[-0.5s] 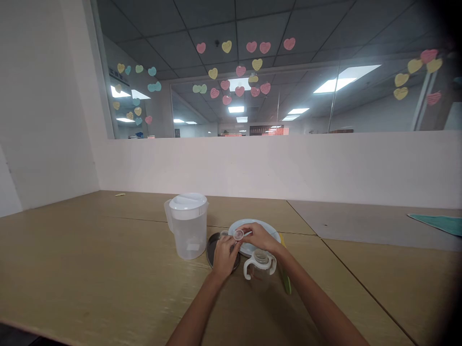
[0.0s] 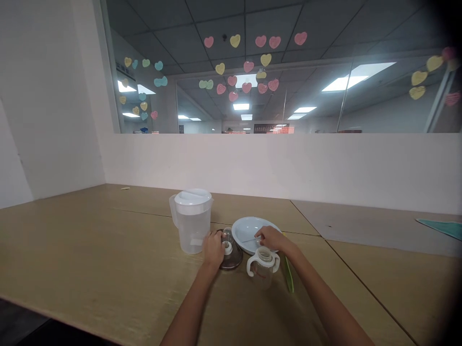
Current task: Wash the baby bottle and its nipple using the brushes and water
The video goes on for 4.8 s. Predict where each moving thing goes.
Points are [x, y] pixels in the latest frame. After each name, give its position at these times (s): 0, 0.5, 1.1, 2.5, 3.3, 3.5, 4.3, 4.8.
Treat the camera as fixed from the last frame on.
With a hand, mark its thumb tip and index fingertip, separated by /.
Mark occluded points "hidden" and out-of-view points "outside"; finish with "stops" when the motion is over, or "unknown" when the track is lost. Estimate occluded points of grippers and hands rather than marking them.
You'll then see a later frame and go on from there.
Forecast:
clear nipple with straw: [258, 238] [258, 222] [257, 217] [238, 234] [268, 222] [270, 237] [263, 246] [262, 248]
white bottle collar ring: [227, 248] [229, 247] [229, 234] [239, 235] [269, 224] [269, 241] [263, 250] [261, 252]
left hand: [219, 243]/[225, 238] [224, 246]/[228, 244] [224, 232]/[226, 233] [230, 234]/[231, 232] [250, 248]/[248, 230] [270, 270]/[259, 235] [264, 266]/[260, 245] [259, 262]/[260, 245]
right hand: [264, 243]/[255, 238] [260, 221]/[255, 217] [260, 222]/[253, 215] [237, 241]/[237, 237] [260, 226]/[262, 215] [263, 243]/[268, 233] [265, 258]/[265, 242] [264, 264]/[256, 254]

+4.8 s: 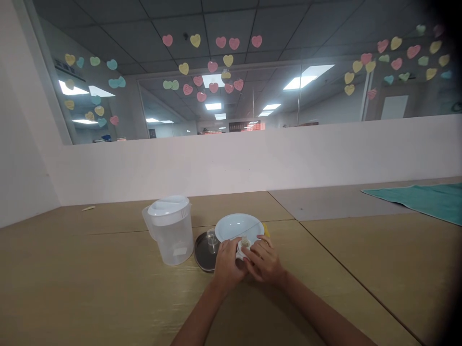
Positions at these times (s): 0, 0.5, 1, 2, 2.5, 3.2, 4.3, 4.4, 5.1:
left hand: [244, 258]/[244, 242] [247, 257]/[246, 243] [249, 257]/[245, 243] [252, 258]/[244, 241] [253, 259]/[246, 243] [255, 261]/[248, 243] [252, 259]/[241, 232] [253, 260]/[241, 232] [249, 260]/[237, 232]
right hand: [248, 259]/[240, 251] [247, 256]/[239, 244] [247, 254]/[239, 243] [252, 241]/[245, 228] [246, 238]/[243, 237] [249, 236]/[245, 243] [256, 235]/[248, 234] [257, 237]/[249, 237] [246, 250]/[243, 237]

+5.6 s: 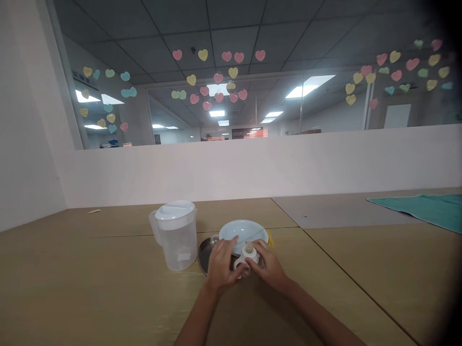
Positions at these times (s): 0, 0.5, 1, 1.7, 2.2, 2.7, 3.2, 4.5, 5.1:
clear dome bottle cap: [215, 243] [215, 246] [215, 249] [244, 246] [247, 249] [246, 247] [245, 247] [248, 248] [251, 250]
left hand: [245, 263]/[239, 238] [216, 253]/[217, 237] [215, 251]/[215, 246] [246, 257]/[248, 249] [246, 257]/[244, 238] [246, 257]/[242, 239] [244, 257]/[240, 239] [251, 264]/[234, 236] [253, 267]/[245, 241]
right hand: [248, 258]/[246, 246] [246, 262]/[245, 245] [247, 262]/[247, 243] [247, 262]/[249, 235] [245, 260]/[247, 237] [245, 259]/[248, 238] [245, 258]/[248, 241] [247, 251]/[246, 244] [251, 259]/[252, 240]

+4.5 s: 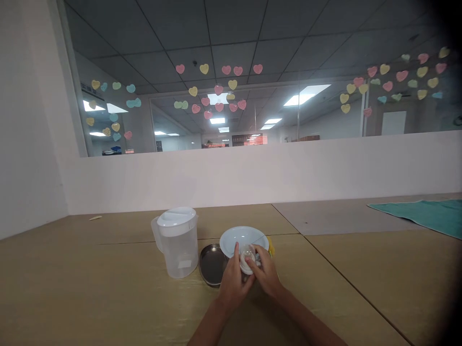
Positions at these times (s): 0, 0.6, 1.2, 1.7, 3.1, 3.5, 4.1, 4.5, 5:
clear nipple with straw: [248, 255] [252, 256] [248, 253] [248, 254] [256, 257] [265, 241] [275, 235] [272, 237] [271, 239]
white bottle collar ring: [248, 260] [251, 262] [248, 260] [248, 260] [255, 259] [264, 245] [274, 238] [271, 241] [262, 250]
clear dome bottle cap: [249, 255] [252, 256] [260, 244] [255, 248] hidden hidden [248, 246] stops
left hand: [252, 272]/[235, 243] [254, 274]/[246, 247] stops
right hand: [248, 257]/[247, 250] [252, 266]/[253, 246] [262, 249]/[260, 233] [260, 246]/[253, 246] [250, 258]/[246, 247] [260, 242]/[259, 234] [271, 233]/[271, 227] [267, 236]/[267, 231] [257, 247]/[257, 236]

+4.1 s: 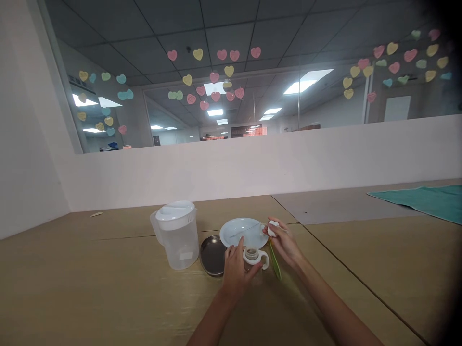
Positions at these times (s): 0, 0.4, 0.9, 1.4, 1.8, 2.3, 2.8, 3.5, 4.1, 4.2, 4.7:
clear nipple with straw: [274, 226] [271, 228] [270, 229] [268, 231] hidden hidden hidden [263, 261] [278, 241] [274, 238] [266, 238]
white bottle collar ring: [273, 229] [270, 232] [261, 241] [266, 234] [252, 248] [252, 257] [254, 257] [259, 259] [235, 241] [227, 238] [231, 243]
left hand: [260, 264]/[246, 238] [260, 263]/[245, 238] [260, 264]/[246, 238] [260, 264]/[245, 238] [257, 267]/[244, 246] [255, 264]/[252, 246] [256, 266]/[252, 246] [259, 270]/[255, 250] [236, 251]/[229, 235] [229, 244]/[222, 232] [233, 244]/[229, 238]
right hand: [270, 224]/[270, 218] [266, 227]/[266, 222] [256, 238]/[256, 227] [264, 227]/[269, 228] [248, 250]/[247, 243] [251, 249]/[246, 245] [253, 246]/[246, 246] [258, 239]/[249, 248] [275, 227]/[263, 232] [273, 225]/[266, 233] [259, 238]/[261, 228]

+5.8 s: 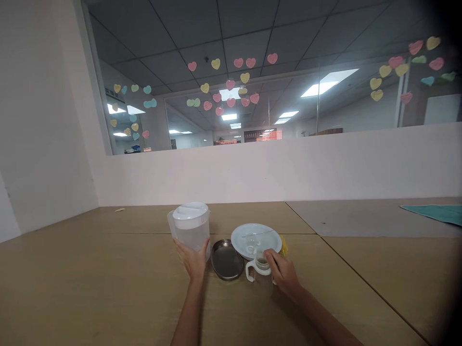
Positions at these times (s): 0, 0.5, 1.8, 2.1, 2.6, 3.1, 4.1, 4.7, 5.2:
translucent pitcher with white lid: [191, 234] [204, 231] [211, 231] [211, 232] [213, 230] [214, 225] [230, 233] [229, 235] [219, 226]
left hand: [206, 237]/[176, 234] [213, 240]/[203, 227] [217, 243]/[218, 230] [216, 243]/[219, 231] [219, 242]/[214, 229] [224, 244]/[194, 231] [228, 248]/[219, 237] [227, 249]/[221, 239] [224, 242]/[208, 231]

